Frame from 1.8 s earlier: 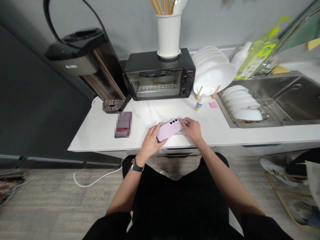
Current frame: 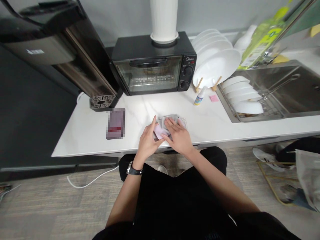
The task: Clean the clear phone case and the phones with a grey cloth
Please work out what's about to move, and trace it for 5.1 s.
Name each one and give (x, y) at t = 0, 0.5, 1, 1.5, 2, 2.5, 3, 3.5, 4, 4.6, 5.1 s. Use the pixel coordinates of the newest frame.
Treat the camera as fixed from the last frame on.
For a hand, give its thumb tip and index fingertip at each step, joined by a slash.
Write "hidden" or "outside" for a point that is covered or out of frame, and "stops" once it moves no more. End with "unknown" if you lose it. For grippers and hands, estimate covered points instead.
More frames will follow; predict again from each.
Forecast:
light pink phone: (165, 129) (165, 128) (167, 126) (169, 126) (165, 126) (162, 128) (164, 128) (167, 126) (169, 125) stops
grey cloth: (170, 123) (174, 123) (173, 131) (161, 135) (169, 124) (171, 125) (175, 127) (170, 135) (162, 139) (162, 136) (159, 138)
right hand: (161, 135)/(163, 122) (171, 133)/(173, 119) (170, 140)/(170, 126) (155, 147)/(154, 135) (160, 135)/(161, 122) (164, 133)/(169, 120) (171, 135)/(174, 121) (169, 142)/(169, 127) (160, 148)/(161, 132) (161, 146)/(163, 130) (152, 149)/(154, 132)

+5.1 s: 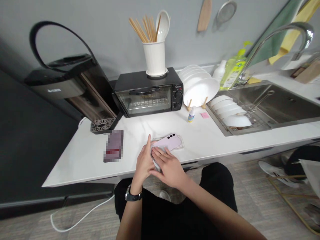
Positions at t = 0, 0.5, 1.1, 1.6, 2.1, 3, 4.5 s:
grey cloth: (157, 157) (157, 151) (156, 158) (157, 154) (174, 139) (147, 154) (147, 154)
left hand: (157, 155)/(148, 135) (157, 156)/(148, 135) (156, 155)/(148, 136) (156, 156)/(149, 136) (161, 151)/(153, 143) (154, 154)/(154, 157) (153, 155)/(155, 157)
right hand: (150, 170)/(151, 151) (151, 162)/(153, 145) (151, 169)/(152, 150) (155, 163)/(153, 148) (178, 148)/(172, 138) (160, 155)/(151, 147) (156, 155)/(147, 147)

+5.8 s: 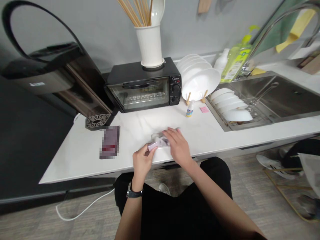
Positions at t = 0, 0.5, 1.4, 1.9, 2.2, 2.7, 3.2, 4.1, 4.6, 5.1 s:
grey cloth: (162, 139) (159, 139) (144, 150) (144, 150) (169, 138) (169, 136) (171, 137) (152, 145) (146, 153) (152, 148)
right hand: (169, 141)/(161, 133) (168, 142)/(159, 134) (154, 152)/(145, 143) (155, 151)/(145, 143) (173, 139)/(164, 131) (174, 139)/(165, 130) (177, 139)/(168, 129) (163, 145)/(153, 138) (157, 150)/(146, 143) (158, 148)/(150, 141)

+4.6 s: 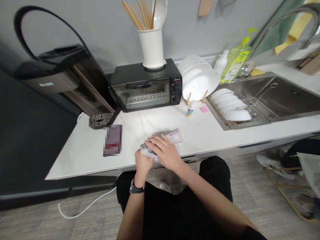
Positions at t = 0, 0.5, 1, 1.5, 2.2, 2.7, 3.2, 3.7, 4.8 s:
light pink phone: (166, 138) (166, 139) (164, 138) (159, 140) (167, 137) (170, 137) (172, 135) hidden (172, 136)
grey cloth: (149, 150) (154, 146) (146, 145) (154, 142) (171, 133) (171, 133) (166, 139) (160, 143) (169, 133)
left hand: (152, 148)/(154, 149) (152, 148)/(154, 150) (150, 150)/(151, 153) (154, 145)/(154, 149) (169, 138)/(172, 137) (168, 140)/(170, 144) (168, 141)/(171, 143) (168, 141)/(170, 143) (168, 141)/(168, 146)
right hand: (159, 148)/(148, 141) (160, 146)/(152, 139) (151, 149)/(144, 142) (160, 142)/(154, 137) (170, 140)/(169, 126) (169, 135)/(164, 130) (171, 135)/(166, 127) (161, 137)/(159, 133) (167, 133)/(164, 130)

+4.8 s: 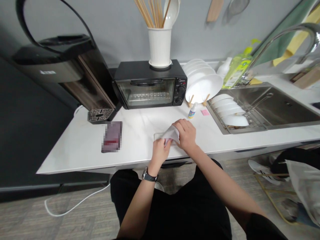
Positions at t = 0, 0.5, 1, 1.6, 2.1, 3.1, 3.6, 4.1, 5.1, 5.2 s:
grey cloth: (171, 133) (168, 135) (158, 143) (162, 139) (179, 127) (163, 144) (173, 138) (181, 134) (179, 135) (178, 136)
right hand: (170, 133)/(166, 130) (167, 132)/(165, 134) (159, 141)/(161, 140) (162, 136)/(164, 137) (178, 130)/(175, 128) (163, 148)/(165, 136) (167, 144)/(172, 133) (170, 143)/(174, 132) stops

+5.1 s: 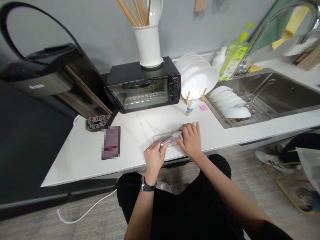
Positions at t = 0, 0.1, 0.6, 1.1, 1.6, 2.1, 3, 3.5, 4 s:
grey cloth: (178, 135) (176, 136) (173, 138) (181, 131) (180, 130) (175, 135) (172, 136) (172, 137) (162, 142)
right hand: (170, 142)/(173, 133) (170, 143)/(173, 133) (174, 135)/(172, 134) (179, 135)/(184, 126) (174, 140)/(182, 122) (166, 144)/(171, 132) (161, 150)/(169, 133) (160, 152)/(168, 137) (157, 154)/(164, 140)

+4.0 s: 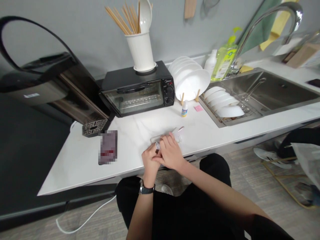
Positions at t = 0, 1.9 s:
right hand: (153, 156)/(161, 142) (148, 163)/(150, 143)

